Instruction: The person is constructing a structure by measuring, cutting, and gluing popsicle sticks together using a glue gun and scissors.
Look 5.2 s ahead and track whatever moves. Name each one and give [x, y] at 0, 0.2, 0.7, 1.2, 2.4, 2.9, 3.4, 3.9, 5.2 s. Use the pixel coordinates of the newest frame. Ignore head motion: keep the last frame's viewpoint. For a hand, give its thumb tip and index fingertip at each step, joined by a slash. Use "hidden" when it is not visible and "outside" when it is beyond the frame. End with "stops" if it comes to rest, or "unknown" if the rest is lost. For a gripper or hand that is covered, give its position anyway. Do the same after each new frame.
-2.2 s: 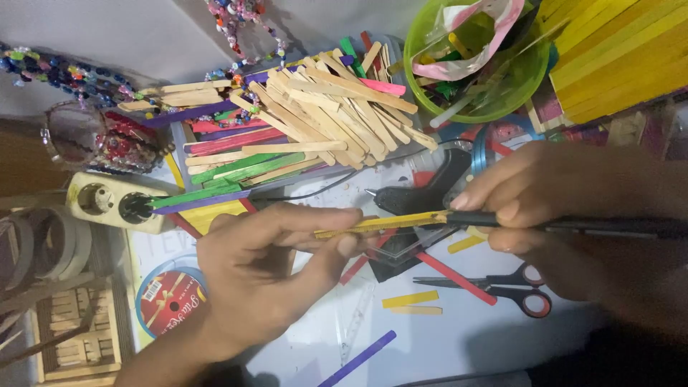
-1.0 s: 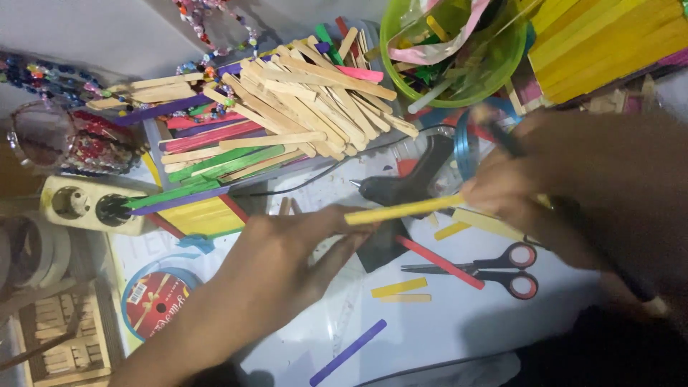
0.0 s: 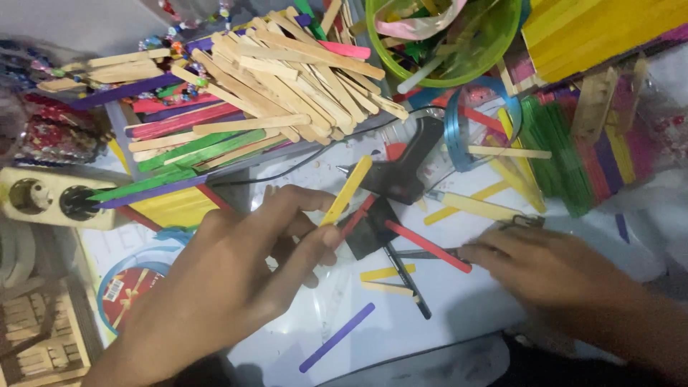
yellow popsicle stick: [346, 193] [347, 190] [343, 208] [324, 199] [295, 200] [298, 196] stops
black and red scissors: [457, 255] [461, 253] [512, 266] hidden [356, 240] stops
left hand: [331, 242]/[327, 215] [327, 238]/[332, 213] [305, 254]/[324, 234] [281, 246]/[303, 231] [251, 231]/[284, 247] [256, 225]/[286, 248] [256, 227]/[288, 246] [260, 227]/[285, 244] [264, 223]/[289, 241]
right hand: [499, 272]/[457, 251] [495, 270]/[467, 257] [550, 295]/[520, 256] unknown

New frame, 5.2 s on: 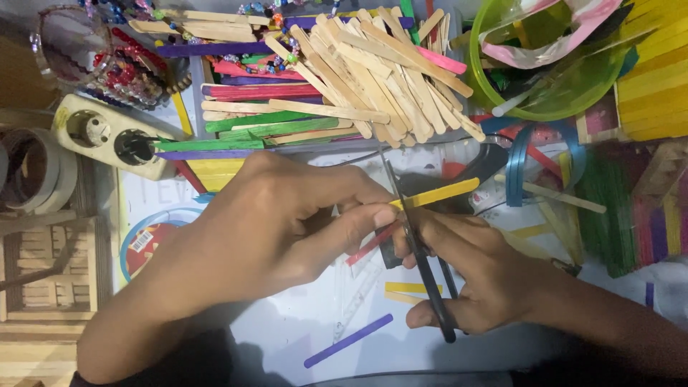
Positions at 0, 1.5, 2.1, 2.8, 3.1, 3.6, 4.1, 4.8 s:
yellow popsicle stick: [435, 195] [437, 196] [442, 206] [448, 207] [449, 210] [448, 198] [489, 147] [489, 147]
black and red scissors: [417, 247] [420, 246] [422, 249] [424, 250] [424, 250] [425, 249] [471, 221] [596, 201]
left hand: [393, 213]/[400, 236] [396, 216]/[402, 242] [399, 229]/[399, 249] [400, 229]/[400, 248] [398, 231]/[395, 248] [401, 232]/[398, 249] [401, 235]/[405, 243] [397, 239]/[436, 213]
right hand: [409, 324]/[401, 253] [409, 320]/[406, 260] [418, 327]/[428, 182] [415, 317]/[443, 214] [410, 316]/[433, 202] [408, 304]/[444, 203] [435, 266]/[478, 204] [572, 200]/[577, 111]

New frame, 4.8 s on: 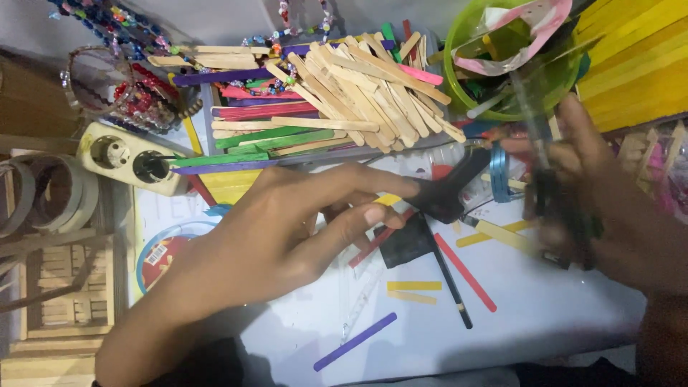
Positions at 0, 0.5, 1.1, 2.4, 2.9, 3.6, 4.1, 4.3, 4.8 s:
yellow popsicle stick: [459, 143] [459, 143] [459, 143] [448, 160] [449, 160] [449, 192] [448, 224] [448, 241] [487, 248]
black and red scissors: [546, 177] [526, 272] [480, 260] stops
small yellow stick offcut: [387, 200] [379, 201] [394, 209] [397, 215] [393, 208] [391, 210] [393, 214] [408, 253] hidden
left hand: [381, 213]/[412, 192] [380, 218]/[392, 199] [392, 232]/[381, 217] [393, 232]/[386, 225] [389, 224]/[381, 219] [384, 227]/[380, 216] [390, 226]/[384, 218] [414, 252]/[412, 249] [429, 288]/[411, 283]
right hand: [540, 186]/[537, 110] [544, 297]/[523, 262] [471, 149]/[469, 127] [454, 153]/[478, 163] [450, 167]/[468, 161] [449, 179]/[444, 178] [492, 145]/[498, 103] [421, 274]/[411, 215] [467, 260]/[449, 259]

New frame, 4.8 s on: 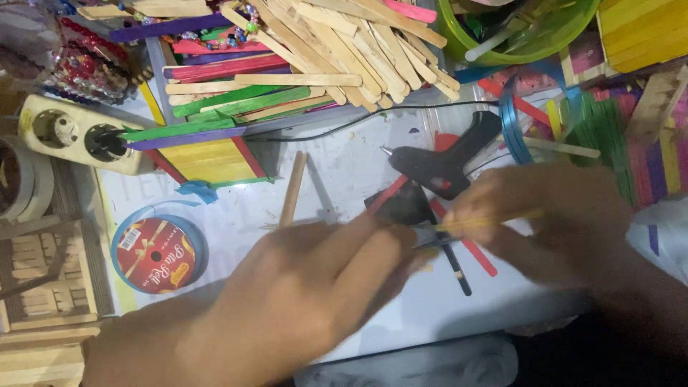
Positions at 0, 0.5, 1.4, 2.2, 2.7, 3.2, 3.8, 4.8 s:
yellow popsicle stick: [489, 219] hidden hidden [422, 201] hidden hidden hidden [455, 185]
left hand: [419, 269]/[399, 263] [394, 283]/[407, 245] [396, 273]/[391, 258] [395, 271]/[395, 246] [394, 273]/[394, 246] [396, 269]/[388, 252] [396, 272]/[390, 254] [401, 268]/[401, 267]
right hand: [465, 229]/[445, 229] [414, 205]/[414, 207] [414, 213]/[410, 205] [429, 203]/[417, 208] [417, 212]/[409, 211] [410, 204]/[403, 205] [418, 210]/[406, 212] [451, 186]/[426, 199]

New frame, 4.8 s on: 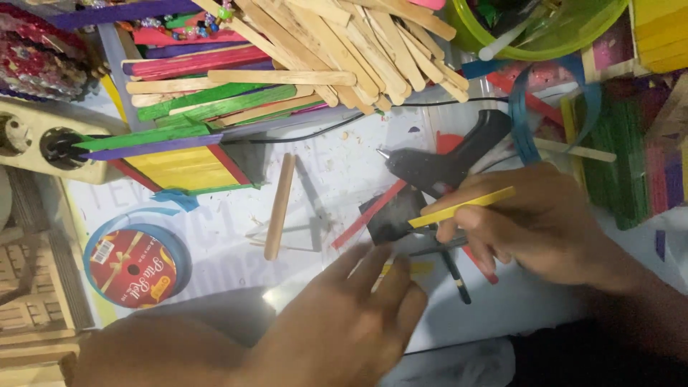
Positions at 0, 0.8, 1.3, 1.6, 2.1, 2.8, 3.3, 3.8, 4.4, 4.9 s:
yellow popsicle stick: [462, 207] [500, 230] [517, 236] [500, 229] [406, 170] [350, 153] [360, 162] [377, 192] [382, 206] [382, 199]
black hot glue gun: [443, 164] [443, 164] [443, 164] [443, 164] [443, 164] [446, 173] [531, 168] [541, 183] [533, 200] [537, 199]
left hand: [399, 295]/[399, 292] [408, 269]/[404, 266] [420, 274]/[416, 279] [406, 267]/[452, 204] [377, 230]/[376, 194] [312, 210]/[331, 147] [325, 216]/[344, 171] [328, 254]/[377, 189] [341, 252]/[388, 200] [336, 256]/[384, 197]
right hand: [458, 212]/[428, 222] [489, 239]/[448, 217] [523, 260]/[463, 211] [504, 247]/[452, 211] [488, 176]/[452, 137] [496, 164]/[433, 163] [529, 209]/[538, 138] [541, 215]/[507, 168] [524, 241]/[528, 171] [533, 238]/[554, 186]

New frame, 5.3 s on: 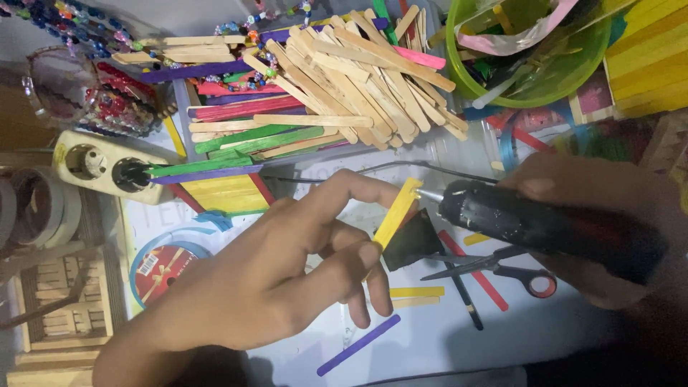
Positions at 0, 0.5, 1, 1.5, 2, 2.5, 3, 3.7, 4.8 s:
yellow popsicle stick: [396, 214] [399, 213] [399, 214] [399, 211] [402, 216] [400, 206] [306, 137] [337, 158] [355, 176]
black hot glue gun: [534, 221] [542, 229] [538, 224] [523, 228] [523, 228] [548, 234] [445, 217] [434, 186] [434, 186]
red popsicle stick: [389, 245] [389, 245] [389, 245] [389, 245] [389, 245] [389, 245] [389, 245] [372, 243] [447, 268]
left hand: [359, 254]/[398, 212] [364, 250]/[399, 215] [363, 252]/[399, 217] [358, 247]/[396, 221] [360, 249]/[401, 219] [356, 243]/[395, 213] [286, 185]/[284, 153] [316, 199]/[319, 160] [337, 220]/[346, 176]
right hand: [528, 249]/[519, 182] [590, 228]/[530, 179] [532, 249]/[522, 176] [503, 228]/[506, 245] [511, 235]/[502, 214] [573, 275]/[548, 208] [476, 219]/[451, 213] [408, 212]/[406, 216] [540, 269]/[467, 250]

